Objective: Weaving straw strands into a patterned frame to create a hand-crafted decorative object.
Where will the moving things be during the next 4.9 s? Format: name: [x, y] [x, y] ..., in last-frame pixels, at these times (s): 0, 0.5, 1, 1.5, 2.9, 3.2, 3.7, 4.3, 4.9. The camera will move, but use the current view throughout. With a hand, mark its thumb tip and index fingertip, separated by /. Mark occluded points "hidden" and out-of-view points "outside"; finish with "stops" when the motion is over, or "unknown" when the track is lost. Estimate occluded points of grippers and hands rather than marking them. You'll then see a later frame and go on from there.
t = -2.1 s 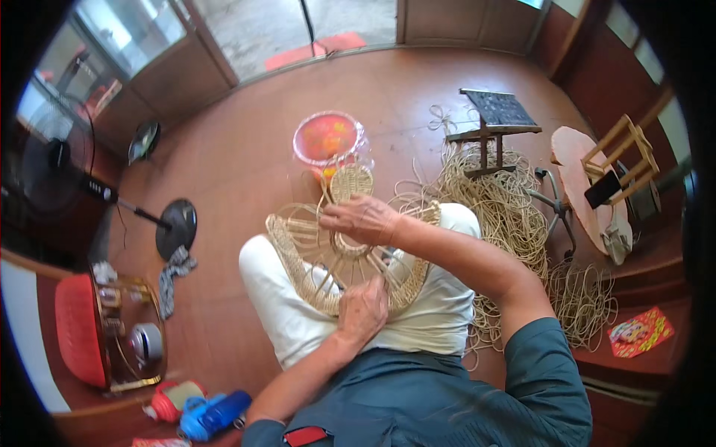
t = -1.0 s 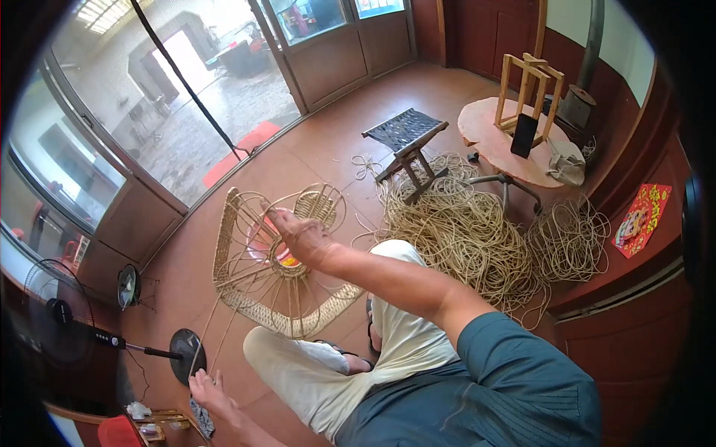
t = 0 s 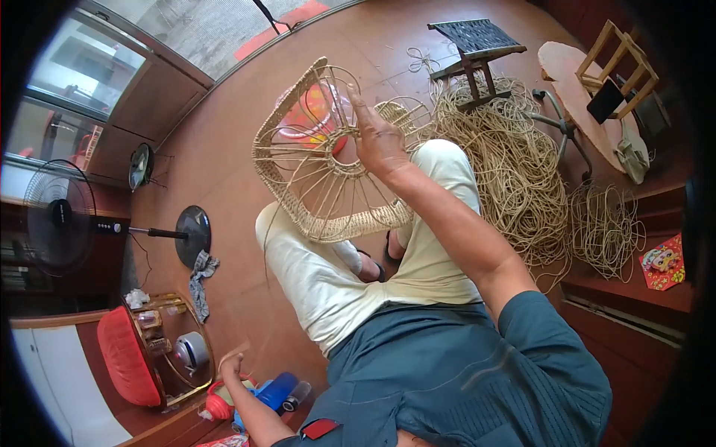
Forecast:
woven straw fan-shaped frame: [339, 159] [336, 164] [338, 164] [309, 142] [341, 192] stops
long straw weaving strand: [266, 248] [301, 219] [329, 220] [246, 204] [309, 143] [312, 146] [309, 142] [358, 113] [364, 133]
left hand: [233, 347]/[228, 345] [300, 225]/[291, 213] [335, 235]/[334, 232] [236, 211]/[245, 211] [286, 117]/[291, 118] [283, 118]/[288, 119] [283, 114]/[286, 116] [340, 107]/[327, 104] [346, 152]/[345, 140]
right hand: [363, 134]/[352, 88] [352, 144]/[341, 106] [340, 143]/[338, 116] [327, 143]/[333, 119] [345, 247]/[353, 222] [370, 187]/[362, 168] [350, 181]/[355, 179] stops

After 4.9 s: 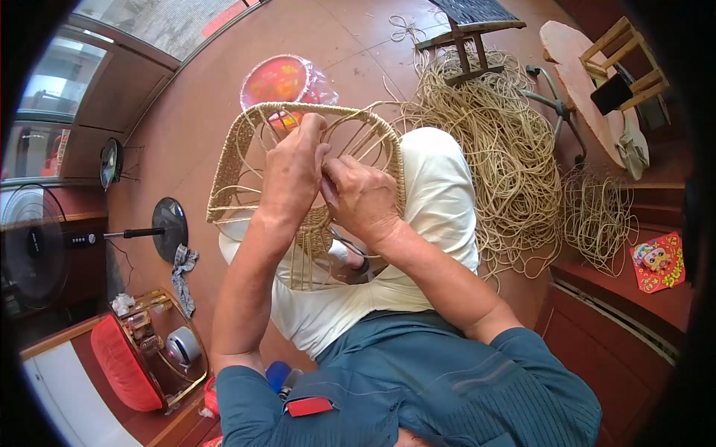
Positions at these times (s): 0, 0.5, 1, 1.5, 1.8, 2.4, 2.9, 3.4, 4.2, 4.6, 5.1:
woven straw fan-shaped frame: [311, 190] [304, 186] stops
long straw weaving strand: [341, 121] [314, 141] [281, 147] [319, 133] [282, 149] [254, 168] [266, 147] [267, 162] [262, 197] [229, 208] [190, 262]
left hand: [320, 145]/[319, 131] [285, 172]/[276, 152] [264, 134]/[262, 131] [282, 125]/[274, 119] [263, 170]/[257, 144] [232, 177]/[227, 173] [251, 144]/[244, 140] [257, 179]/[252, 169] [257, 209]/[247, 198] [199, 226]/[196, 220] [153, 301]/[153, 305]
right hand: [323, 175]/[335, 180] [323, 176]/[321, 167] [320, 192]/[299, 165] [321, 196]/[298, 168] [326, 191]/[298, 165] [317, 197]/[283, 180] [322, 195]/[288, 176] [317, 193]/[289, 178] [309, 200]/[277, 193] [309, 202]/[275, 194] [301, 205]/[271, 193]

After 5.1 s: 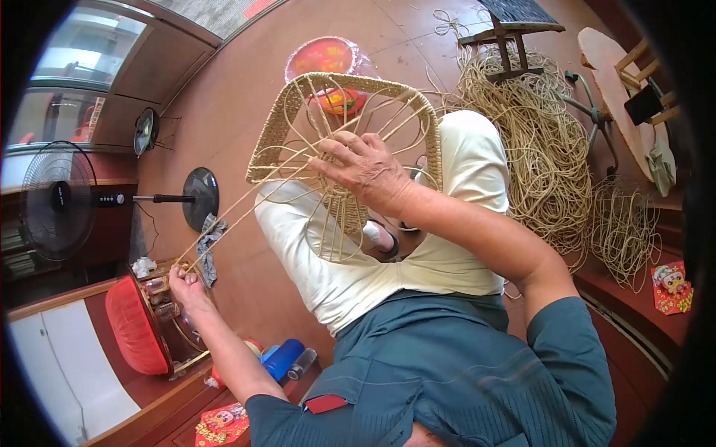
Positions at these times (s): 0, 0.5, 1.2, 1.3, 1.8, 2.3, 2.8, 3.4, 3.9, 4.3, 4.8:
long straw weaving strand: [218, 229] [210, 265] [283, 163] [286, 161] [296, 164] [276, 187] [278, 205] [298, 193] [309, 191] [302, 214] [277, 261]
left hand: [176, 263]/[175, 268] [141, 273]/[145, 274] [262, 167]/[261, 163] [264, 163]/[266, 154] [276, 166]/[276, 165] [312, 211]/[315, 199] [321, 229]/[327, 214] [281, 198]/[283, 192] [300, 200]/[297, 193] [353, 228]/[348, 223] [292, 304]/[289, 288]
right hand: [341, 175]/[312, 160] [344, 174]/[315, 159] [340, 173]/[317, 158] [340, 173]/[317, 158] [341, 172]/[319, 160] [345, 170]/[322, 161] [327, 178]/[322, 162] [321, 176]/[324, 163] [323, 174]/[324, 163] [334, 180]/[320, 161] [329, 195]/[314, 159]

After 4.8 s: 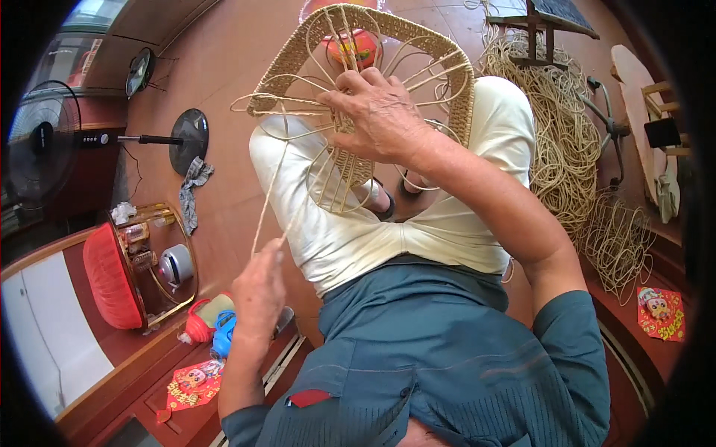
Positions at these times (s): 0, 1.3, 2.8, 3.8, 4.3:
woven straw fan-shaped frame: [358, 103] [360, 102] [358, 104] [403, 14] [388, 39]
long straw weaving strand: [268, 207] [312, 173] [404, 154] [292, 136] [299, 156]
left hand: [280, 257]/[279, 238] [295, 216]/[294, 200] [410, 177]/[410, 177] [321, 229]/[320, 216] [278, 200]/[258, 176]
right hand: [338, 138]/[327, 98] [338, 137]/[326, 98] [371, 107]/[339, 92] outside [394, 14]/[401, 29]

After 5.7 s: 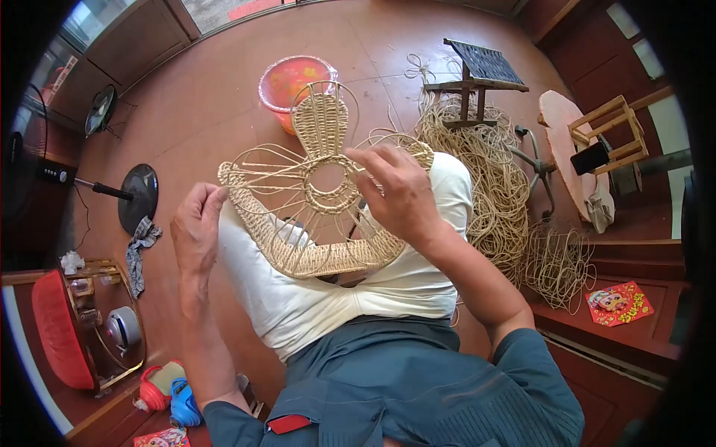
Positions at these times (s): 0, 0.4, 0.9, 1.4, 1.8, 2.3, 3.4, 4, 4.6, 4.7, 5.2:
long straw weaving strand: [257, 179] [260, 138] [269, 124] [316, 95] [315, 96] [318, 91] [247, 167] [261, 137] [283, 151] [285, 152] [300, 211]
left hand: [221, 188]/[220, 197] [221, 125]/[212, 132] [234, 101]/[222, 109] [316, 51]/[302, 48] [309, 100]/[297, 97] [317, 119]/[312, 106] [208, 203]/[210, 193] [213, 138]/[208, 123] [266, 159]/[273, 147] [261, 157]/[271, 140] [285, 250]/[293, 229]
right hand: [363, 179]/[355, 161] [340, 162]/[329, 150] [341, 164]/[332, 152] [340, 171]/[329, 148] [336, 172]/[326, 146] [337, 171]/[327, 149] [332, 177]/[312, 156] [336, 182]/[307, 155] [332, 184]/[305, 154] [332, 183]/[305, 155] [314, 182]/[307, 161]

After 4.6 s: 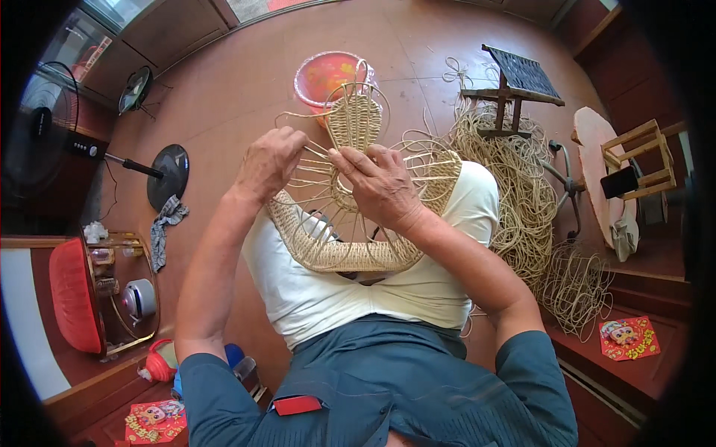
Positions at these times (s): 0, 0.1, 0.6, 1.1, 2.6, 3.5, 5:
long straw weaving strand: [313, 145] [315, 147] [325, 206] [294, 162] [308, 214] [321, 212] [325, 229]
left hand: [296, 152]/[304, 141] [291, 150]/[302, 134] [306, 243]/[316, 223] [267, 171]/[270, 168] [283, 230]/[286, 219] [306, 232]/[313, 221] [326, 255]/[325, 248]
right hand: [359, 182]/[334, 151] [359, 182]/[335, 152] [341, 180]/[335, 158] [330, 173]/[333, 157] [333, 193]/[331, 149] [338, 189]/[336, 148] [343, 202]/[336, 147]

